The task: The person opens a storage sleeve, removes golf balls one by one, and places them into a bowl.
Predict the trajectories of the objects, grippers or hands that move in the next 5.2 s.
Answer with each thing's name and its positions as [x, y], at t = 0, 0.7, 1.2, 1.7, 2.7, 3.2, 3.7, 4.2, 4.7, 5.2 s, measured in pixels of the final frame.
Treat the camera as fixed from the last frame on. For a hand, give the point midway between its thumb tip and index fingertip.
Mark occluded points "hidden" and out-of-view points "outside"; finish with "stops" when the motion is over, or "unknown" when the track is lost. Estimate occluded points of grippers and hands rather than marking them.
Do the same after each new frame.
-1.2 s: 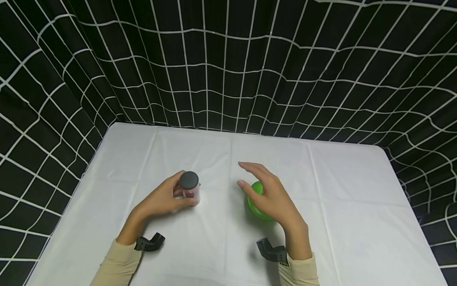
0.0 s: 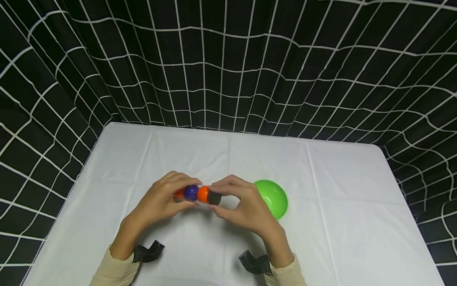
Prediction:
clear plastic storage sleeve: [194, 194] [193, 192] [191, 192] [186, 181] [184, 177] [185, 179] [189, 181] stops
dark gray round cap: [215, 198] [216, 193] [218, 196] [215, 189] [214, 203] stops
orange golf ball: [204, 195] [205, 192] [203, 193] [196, 181] [195, 176] [198, 180] [204, 184] [203, 184] [215, 186] [222, 186]
blue golf ball: [191, 193] [190, 191] [188, 191] [181, 182] [179, 178] [182, 179] [186, 181] [185, 180] [198, 183] [202, 183]
orange golf ball: [180, 194] [178, 193] [175, 192] [169, 186] [167, 184] [170, 182] [173, 179] [171, 179] [179, 179] [184, 181]
left hand: [212, 191] [212, 189] [211, 190] [203, 179] [200, 174] [202, 177] [208, 180] stops
right hand: [222, 194] [221, 191] [224, 193] [222, 184] [226, 200] [226, 184] [228, 182] [228, 183] [227, 182] [233, 182]

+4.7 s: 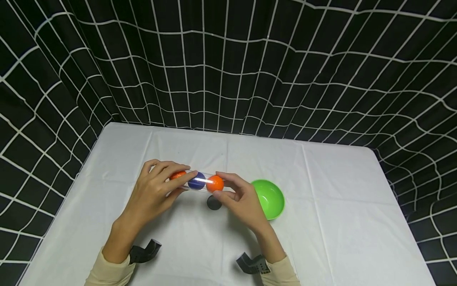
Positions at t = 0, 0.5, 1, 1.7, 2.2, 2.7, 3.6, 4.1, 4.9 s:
orange golf ball: [215, 184] [219, 183] [242, 179] [259, 187] [262, 191] [263, 193] [260, 210] stops
blue golf ball: [197, 181] [201, 181] [187, 180] [188, 180] [188, 180] [188, 180] [187, 177] [188, 179] [190, 179]
right hand: [226, 181] [231, 181] [249, 179] [263, 182] [266, 186] [266, 188] [265, 181] [254, 180] [231, 183]

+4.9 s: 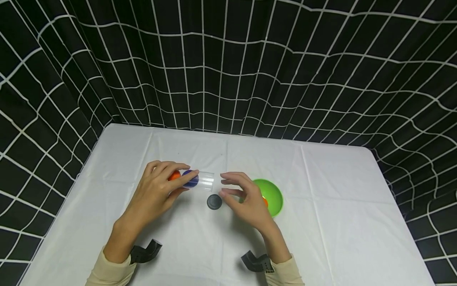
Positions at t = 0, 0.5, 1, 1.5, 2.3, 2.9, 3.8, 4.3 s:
blue golf ball: [190, 179] [204, 181] [209, 183] [221, 185] [232, 182] [252, 180] [268, 185] [267, 188]
orange golf ball: [174, 176] [185, 178] [192, 180] [203, 181] [174, 175] stops
right hand: [231, 183] [229, 182] [228, 182] [230, 182] [240, 180] [258, 180] [271, 182] [271, 185]

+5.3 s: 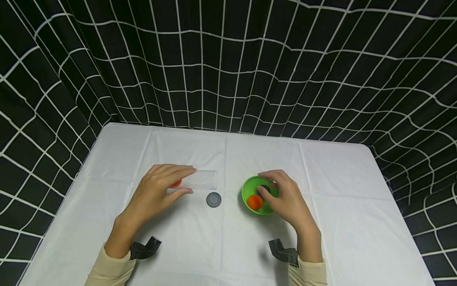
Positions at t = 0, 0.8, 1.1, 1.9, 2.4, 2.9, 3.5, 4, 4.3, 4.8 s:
orange golf ball: [176, 182] [175, 174] [173, 174] [200, 179] [213, 182] [213, 182] [222, 186] [236, 179] [256, 177] [258, 183]
right hand: [265, 179] [241, 177] [233, 179] [228, 180] [227, 181] [227, 180] [227, 181] [243, 178] [259, 176] [262, 180]

